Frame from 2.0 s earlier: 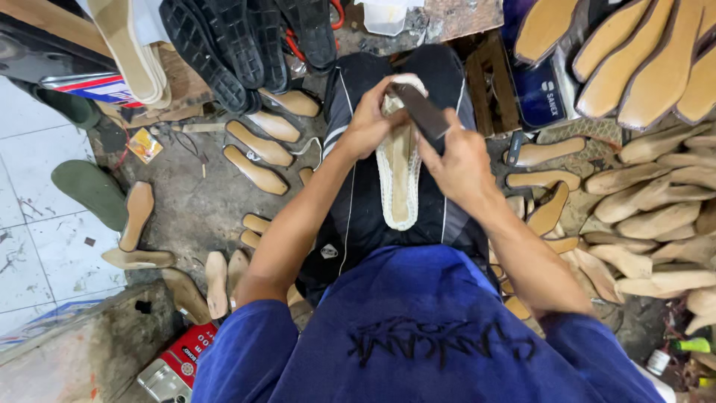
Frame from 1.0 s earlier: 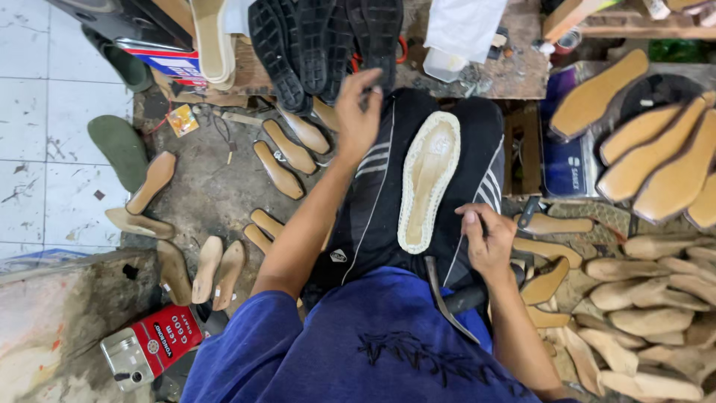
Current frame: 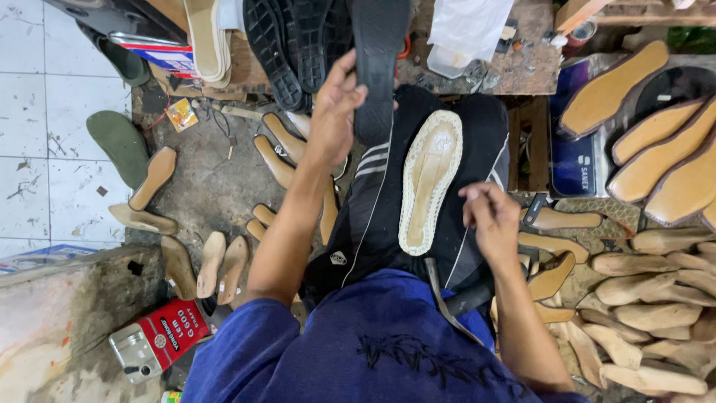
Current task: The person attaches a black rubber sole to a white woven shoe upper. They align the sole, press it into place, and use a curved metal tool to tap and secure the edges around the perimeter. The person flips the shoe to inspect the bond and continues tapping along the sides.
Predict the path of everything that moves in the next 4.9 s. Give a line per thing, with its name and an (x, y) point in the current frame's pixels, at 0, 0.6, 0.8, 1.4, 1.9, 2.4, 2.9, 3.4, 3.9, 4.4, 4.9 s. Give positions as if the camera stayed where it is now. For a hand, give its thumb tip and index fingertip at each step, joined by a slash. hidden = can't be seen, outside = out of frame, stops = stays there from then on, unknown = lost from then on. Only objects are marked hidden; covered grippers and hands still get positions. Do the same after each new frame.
white woven shoe upper on a wooden last: (428, 181) (428, 181) (425, 182) (391, 138) (381, 143) (373, 110) (370, 107) (366, 110) (359, 107) (369, 117) (365, 106)
black rubber sole: (377, 58) (532, 164) (555, 169) (560, 164) (424, 179) (379, 178) (372, 175) (372, 174) (367, 172) (344, 158) (344, 138)
left hand: (363, 91)/(364, 51) (415, 110)/(416, 86) (440, 126)/(433, 112) (386, 116)/(376, 78) (381, 112)/(386, 63) (402, 137)/(386, 84) (393, 126)/(383, 85) (387, 123)/(382, 87) (371, 121)/(375, 89) (314, 95)/(325, 68) (308, 79)/(321, 58)
right hand: (471, 190)/(462, 194) (553, 166)/(509, 110) (576, 175)/(529, 124) (560, 186)/(533, 120) (450, 191)/(449, 159) (419, 155)/(420, 155) (414, 156)/(415, 152) (410, 156)/(412, 156) (395, 157)/(396, 156) (368, 172)/(391, 194) (364, 150)/(384, 174)

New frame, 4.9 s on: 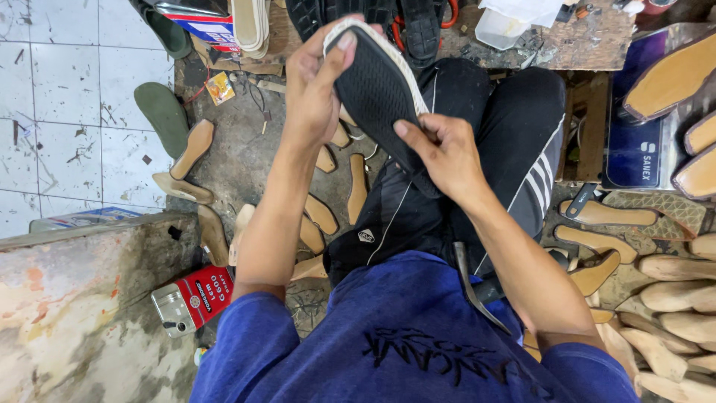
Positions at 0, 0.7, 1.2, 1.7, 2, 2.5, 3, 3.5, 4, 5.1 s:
white woven shoe upper on a wooden last: (405, 76) (413, 56) (413, 73) (407, 66) (409, 68) (424, 93) (478, 154) (490, 146) (492, 145) (467, 185)
black rubber sole: (383, 106) (395, 92) (388, 96) (389, 92) (389, 92) (400, 117) (482, 183) (477, 208) (476, 198) (467, 231)
left hand: (347, 45)/(361, 23) (374, 28)/(376, 30) (361, 36)/(367, 24) (354, 30)/(362, 25) (361, 34)/(364, 21) (400, 109)/(363, 46) (423, 201)/(403, 168) (479, 195)/(475, 160) (472, 189)/(467, 157) (490, 209)/(493, 153)
right hand: (400, 124)/(420, 151) (406, 106)/(424, 134) (402, 110)/(430, 137) (396, 98)/(398, 113) (397, 99)/(401, 115) (424, 160)/(417, 144) (520, 189)/(592, 147) (490, 204)/(524, 176) (487, 195)/(516, 166) (477, 237)/(531, 145)

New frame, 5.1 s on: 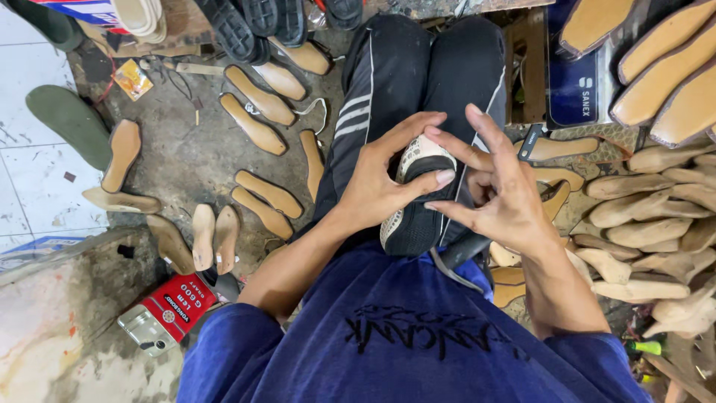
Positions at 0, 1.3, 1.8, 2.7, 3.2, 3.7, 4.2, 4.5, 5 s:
white woven shoe upper on a wooden last: (416, 159) (435, 97) (410, 99) (391, 83) (426, 88) (424, 87) (396, 89) stops
black rubber sole: (423, 207) (443, 136) (411, 134) (395, 111) (424, 118) (433, 115) (442, 117) (454, 121) (443, 125)
left hand: (443, 181)/(437, 121) (436, 149)/(446, 100) (410, 142)/(405, 106) (380, 115)/(366, 91) (424, 124)/(423, 86) (432, 116)/(435, 82) (457, 122)/(468, 79) (465, 130)/(478, 83) (472, 124)/(478, 86)
right hand: (435, 209)/(473, 109) (434, 147)/(476, 127) (410, 139)/(441, 114) (395, 114)/(424, 89) (445, 119)/(454, 109) (452, 125)/(482, 100) (469, 122)/(495, 105) (486, 121)/(506, 107) (473, 123)/(492, 84)

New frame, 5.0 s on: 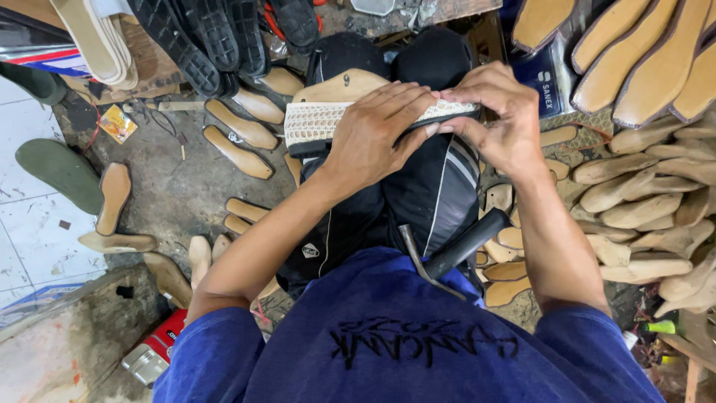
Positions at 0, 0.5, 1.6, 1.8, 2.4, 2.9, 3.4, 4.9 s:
white woven shoe upper on a wooden last: (352, 109) (354, 106) (375, 126) (384, 123) (384, 112) (379, 110) (378, 107) (381, 98)
black rubber sole: (405, 134) (400, 129) (377, 161) (384, 157) (380, 148) (368, 152) (380, 142) (387, 124)
left hand: (432, 131)/(431, 95) (427, 133)/(430, 94) (373, 171)/(360, 125) (376, 164)/(368, 132) (363, 161)/(345, 123) (358, 163)/(346, 121) (363, 151)/(355, 118) (387, 134)/(372, 127)
right hand: (434, 130)/(444, 91) (445, 122)/(449, 95) (376, 161)/(391, 153) (378, 159)/(397, 147) (371, 156)/(385, 143) (373, 155)/(384, 140) (378, 155)/(389, 123) (406, 126)/(409, 88)

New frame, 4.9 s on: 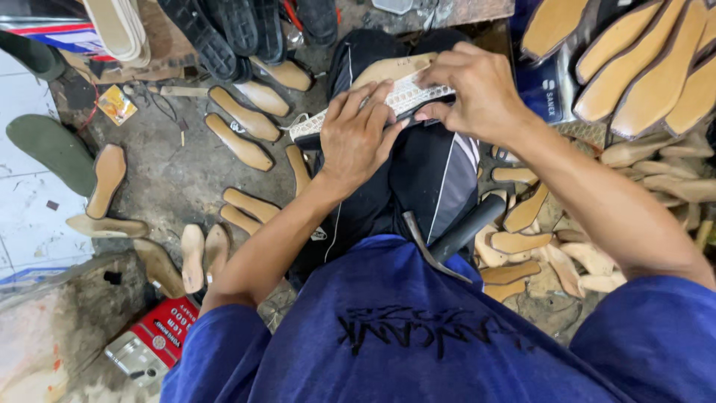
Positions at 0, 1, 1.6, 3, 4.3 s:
white woven shoe upper on a wooden last: (397, 92) (387, 93) (381, 97) (383, 96) (403, 104)
black rubber sole: (401, 118) (393, 117) (388, 118) (412, 117) (372, 96)
left hand: (400, 127)/(387, 119) (383, 127)/(375, 124) (378, 121)/(370, 96) (424, 113)/(418, 83) (376, 113)/(353, 36)
right hand: (418, 120)/(425, 84) (401, 119)/(411, 99) (389, 123)/(395, 90) (440, 118)/(443, 80) (386, 197)/(398, 127)

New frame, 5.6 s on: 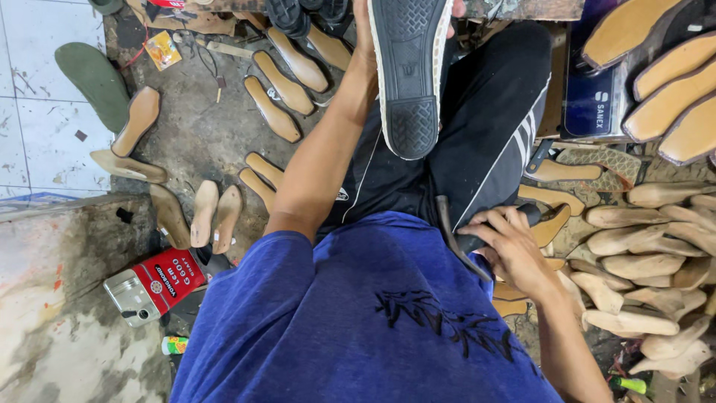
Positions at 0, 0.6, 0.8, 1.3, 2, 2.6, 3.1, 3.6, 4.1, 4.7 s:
white woven shoe upper on a wooden last: (440, 62) (412, 96) (439, 147) (431, 150) (434, 148) (435, 142) (437, 143) (438, 141) (437, 141) (436, 148)
black rubber sole: (408, 58) (444, 87) (462, 136) (455, 149) (457, 143) (459, 137) (460, 137) (464, 133) (463, 132) (461, 143)
curved metal hammer with black handle: (463, 242) (529, 232) (533, 206) (507, 173) (520, 140) (518, 140) (518, 120) (514, 119) (516, 97) (540, 75)
left hand: outside (404, 10)/(454, 14) (452, 106)/(455, 59) (459, 59)/(478, 86) (456, 59)/(471, 102) (456, 56)/(472, 98) (457, 61)/(473, 102) (456, 58)/(473, 101) (457, 62)/(474, 104) (457, 68)/(473, 107)
right hand: (483, 256)/(465, 232) (508, 212)/(507, 197) (525, 194)/(509, 177) (498, 164)/(492, 152) (486, 138)/(483, 126) (493, 137)/(489, 128) (492, 119)/(488, 109) (498, 112)/(494, 109) (491, 95)/(489, 88) (492, 88)/(488, 77)

